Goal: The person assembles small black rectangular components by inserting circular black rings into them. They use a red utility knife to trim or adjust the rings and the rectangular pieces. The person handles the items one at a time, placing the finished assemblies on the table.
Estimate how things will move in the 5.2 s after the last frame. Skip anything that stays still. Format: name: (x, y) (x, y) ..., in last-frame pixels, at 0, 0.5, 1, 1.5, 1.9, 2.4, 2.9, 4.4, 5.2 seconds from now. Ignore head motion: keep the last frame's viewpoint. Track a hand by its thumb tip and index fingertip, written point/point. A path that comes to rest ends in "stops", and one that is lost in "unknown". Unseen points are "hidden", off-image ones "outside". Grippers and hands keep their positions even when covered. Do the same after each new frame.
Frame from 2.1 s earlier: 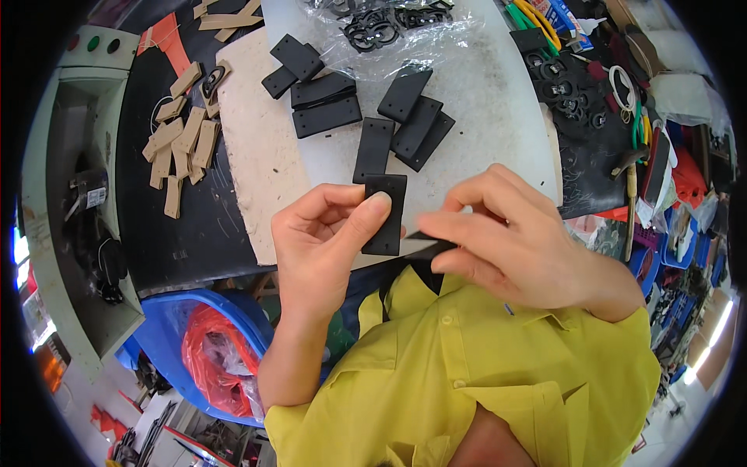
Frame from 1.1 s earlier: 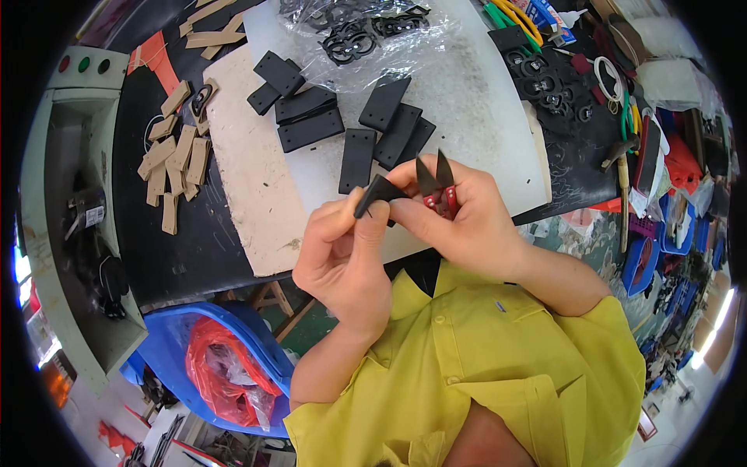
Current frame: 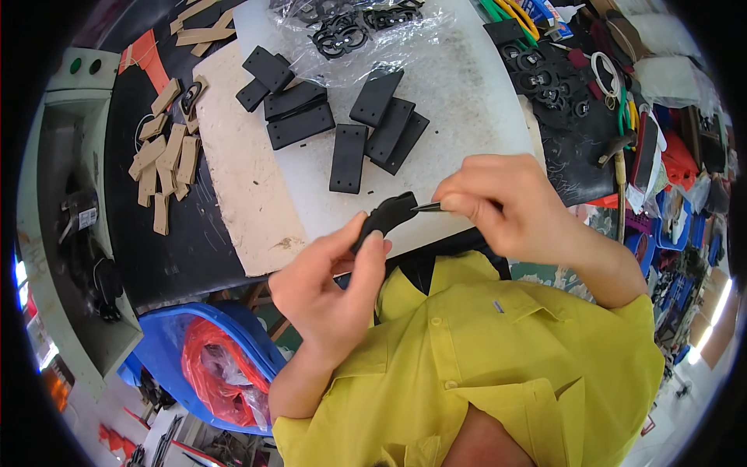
red-handled thread snips: (434, 207) (436, 226) (440, 193) (458, 158) (462, 162) (578, 67) (465, 110) (429, 276) (518, 227)
black rectangular piece with buckle: (386, 218) (386, 198) (384, 188) (386, 204) (403, 213) hidden hidden hidden hidden
black ring buckle: (338, 39) (338, 39) (338, 39) (338, 39) (338, 39) (332, 41) (379, 142) (375, 229) (445, 219)
black rectangular piece: (390, 130) (390, 130) (390, 130) (390, 130) (390, 130) (390, 130) (390, 130) (390, 130) (387, 179)
left hand: (365, 238)/(358, 219) (351, 220)/(363, 190) (361, 224)/(359, 203) (337, 222)/(334, 202) (378, 215)/(375, 206) (331, 60)/(321, 48) (379, 160)/(356, 113) (372, 229)/(355, 212) (343, 181)/(346, 173)
right hand: (452, 213)/(442, 191) (428, 234)/(413, 220) (427, 205)/(415, 211) (424, 183)/(412, 185) (431, 192)/(421, 200) (557, 54)/(556, 45) (411, 136)/(406, 130) (417, 243)/(408, 221) (474, 231)/(468, 214)

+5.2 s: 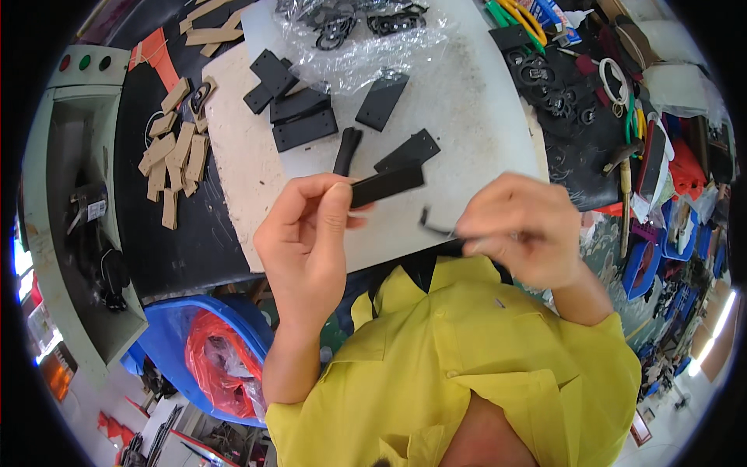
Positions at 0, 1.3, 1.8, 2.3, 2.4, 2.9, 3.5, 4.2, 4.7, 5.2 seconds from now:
red-handled thread snips: (514, 237) (473, 253) (463, 215) (485, 253) (473, 199) (464, 225) (451, 215) (420, 241) (397, 255) (457, 190)
black ring buckle: (441, 226) (411, 252) (400, 239) hidden hidden hidden hidden hidden hidden hidden
black rectangular piece: (385, 186) (403, 238) (396, 234) (396, 214) (393, 222) (390, 240) (401, 257) (383, 265) (373, 235) (352, 204)
left hand: (342, 187)/(346, 179) (378, 247)/(380, 230) (394, 250)/(380, 210) (386, 244)/(376, 200) (381, 248)/(373, 208) (403, 250)/(384, 210) (399, 246)/(390, 226) (384, 250)/(376, 237) (365, 222)/(358, 207) (347, 209)/(324, 201)
right hand: (470, 238)/(463, 222) (417, 260)/(427, 235) (415, 257)/(426, 239) (424, 238)/(427, 203) (422, 222)/(422, 194) (417, 216)/(416, 210) (404, 222)/(416, 218) (448, 238)/(431, 228) (417, 264)/(407, 253) (410, 229)/(404, 202)

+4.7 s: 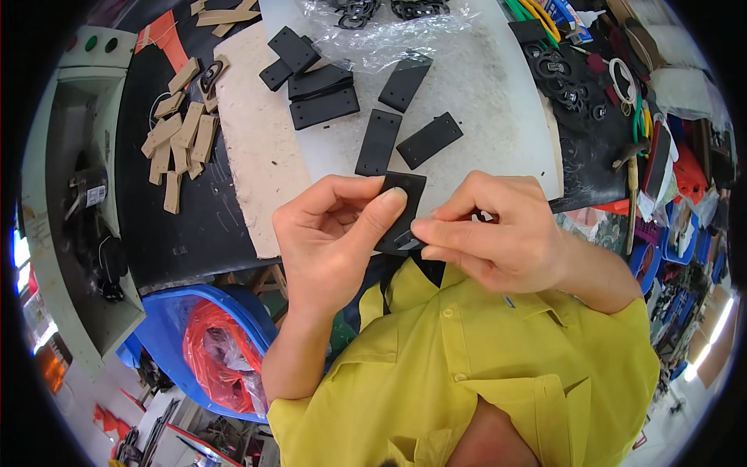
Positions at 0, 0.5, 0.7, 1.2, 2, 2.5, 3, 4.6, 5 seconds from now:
red-handled thread snips: (423, 235) (484, 171) (480, 181) (462, 213) (458, 211) (502, 164) (499, 173) (492, 200) (481, 213)
black ring buckle: hidden hidden (414, 181) hidden hidden (424, 198) (436, 215) hidden hidden
black rectangular piece: (399, 212) (380, 178) (407, 188) (399, 208) (407, 184) (429, 199) (433, 212) hidden hidden
black ring buckle: (357, 13) (357, 13) (357, 13) (357, 13) (357, 13) (357, 13) (357, 13) (407, 173) (424, 204)
left hand: (391, 199)/(383, 184) (374, 183)/(350, 175) (404, 207)/(374, 186) (370, 207)/(375, 192) (375, 203)/(377, 170) (401, 221)/(408, 202) (408, 208)/(407, 197) (402, 166)/(392, 153) (424, 204)/(424, 176)
right hand: (442, 245)/(434, 232) (438, 208)/(430, 181) (436, 193)/(430, 172) (472, 219)/(462, 192) (444, 222)/(436, 202) (464, 194)/(448, 199) (465, 187)/(457, 197) (451, 186)/(448, 156) (455, 185)/(443, 163)

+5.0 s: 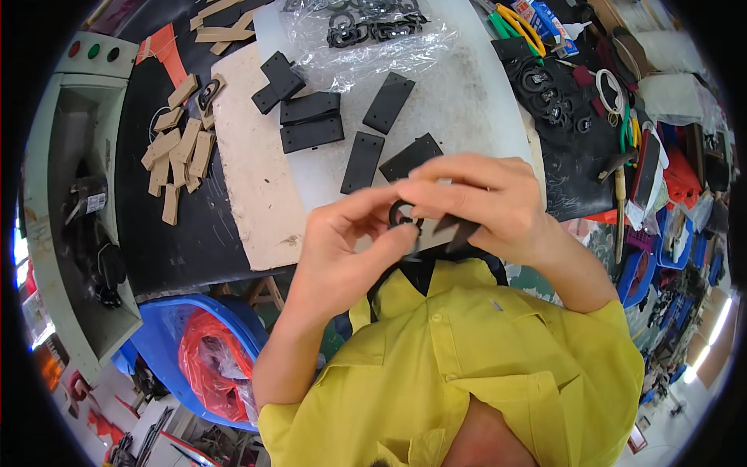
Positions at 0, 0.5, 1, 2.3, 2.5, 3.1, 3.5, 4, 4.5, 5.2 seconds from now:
red-handled thread snips: (458, 230) (457, 216) (450, 279) (505, 205) (515, 194) (482, 213) (476, 184) (475, 194) (464, 206) (470, 222)
black ring buckle: (405, 222) (389, 217) (400, 223) (435, 231) (441, 224) (425, 227) (415, 192) hidden hidden (398, 200)
black rectangular piece: (411, 158) (411, 158) (411, 158) (431, 211) (436, 210) (421, 231) (416, 196) (410, 238) (416, 242) (391, 214)
left hand: (405, 222)/(405, 195) (387, 218)/(367, 206) (404, 228)/(385, 214) (399, 239)/(406, 211) (409, 249)/(409, 216) (408, 246)/(404, 211) (402, 210)/(386, 170) (409, 230)/(413, 208) (404, 231)/(397, 212) (385, 216)/(369, 190)
right hand: (434, 203)/(420, 184) (415, 212)/(420, 203) (442, 244)/(432, 225) (453, 229)/(448, 218) (452, 220)/(453, 200) (426, 241)/(440, 214) (423, 211)/(435, 208) (428, 200)/(430, 201) (413, 199)/(421, 193) (426, 216)/(422, 198)

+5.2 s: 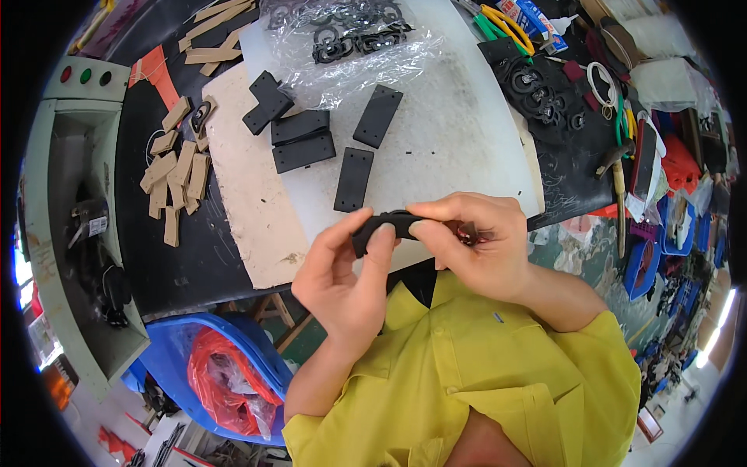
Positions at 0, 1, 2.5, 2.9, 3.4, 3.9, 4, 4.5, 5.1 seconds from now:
red-handled thread snips: (466, 232) (441, 197) (452, 212) (437, 212) (451, 228) (430, 237) (424, 237) (470, 220) (463, 193)
black ring buckle: (392, 215) hidden hidden hidden hidden hidden hidden (373, 203) (399, 237)
black rectangular piece: (386, 229) (383, 256) (384, 219) (391, 225) (381, 224) (382, 203) (390, 207) (371, 208) (398, 234)
left hand: (379, 231)/(362, 206) (384, 241)/(381, 231) (374, 214)/(362, 205) (365, 241)/(357, 211) (352, 236)/(355, 219) (344, 231)/(354, 204) (346, 233)/(361, 207) (351, 239)/(344, 213) (369, 235)/(374, 227)
right hand: (420, 229)/(416, 211) (426, 222)/(423, 194) (421, 248)/(420, 233) (420, 229)/(417, 206) (453, 236)/(440, 218) (423, 237)/(415, 226) (417, 241)/(406, 231) (425, 230)/(424, 219) (425, 219)/(419, 221)

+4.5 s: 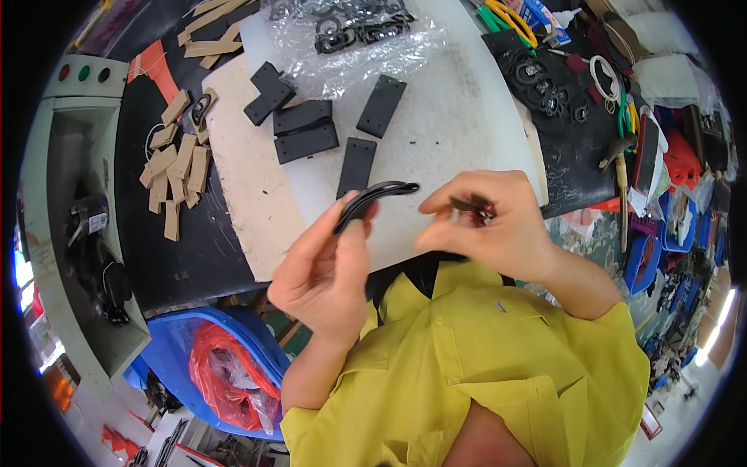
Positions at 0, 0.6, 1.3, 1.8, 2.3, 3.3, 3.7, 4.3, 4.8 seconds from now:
red-handled thread snips: (474, 210) (467, 183) (438, 72) (414, 10) (433, 206) (445, 265) (441, 268) (554, 173) (503, 234)
black ring buckle: (376, 194) (402, 227) (479, 121) (518, 65) stops
black rectangular piece: (373, 198) (401, 225) (478, 122) (518, 67) stops
black ring buckle: (335, 40) (335, 40) (332, 39) (347, 36) (377, 176) (381, 233) (408, 223) (491, 169) (429, 217)
black rectangular piece: (381, 106) (381, 106) (381, 106) (381, 106) (381, 106) (381, 106) (381, 106) (429, 176) (426, 163)
left hand: (354, 230)/(348, 203) (372, 225)/(377, 217) (315, 48)/(306, 39) (336, 37)/(322, 17) (352, 163)/(350, 149) (379, 226)/(365, 211) (408, 225)/(396, 200) (406, 177)/(406, 166) (395, 180)/(398, 164)
right hand: (429, 220)/(427, 209) (429, 208)/(423, 211) (430, 62)/(427, 49) (373, 29)/(379, 27) (426, 178)/(407, 155) (420, 239)/(414, 219) (450, 237)/(436, 221) (504, 176)/(502, 161) (463, 228)/(454, 211)

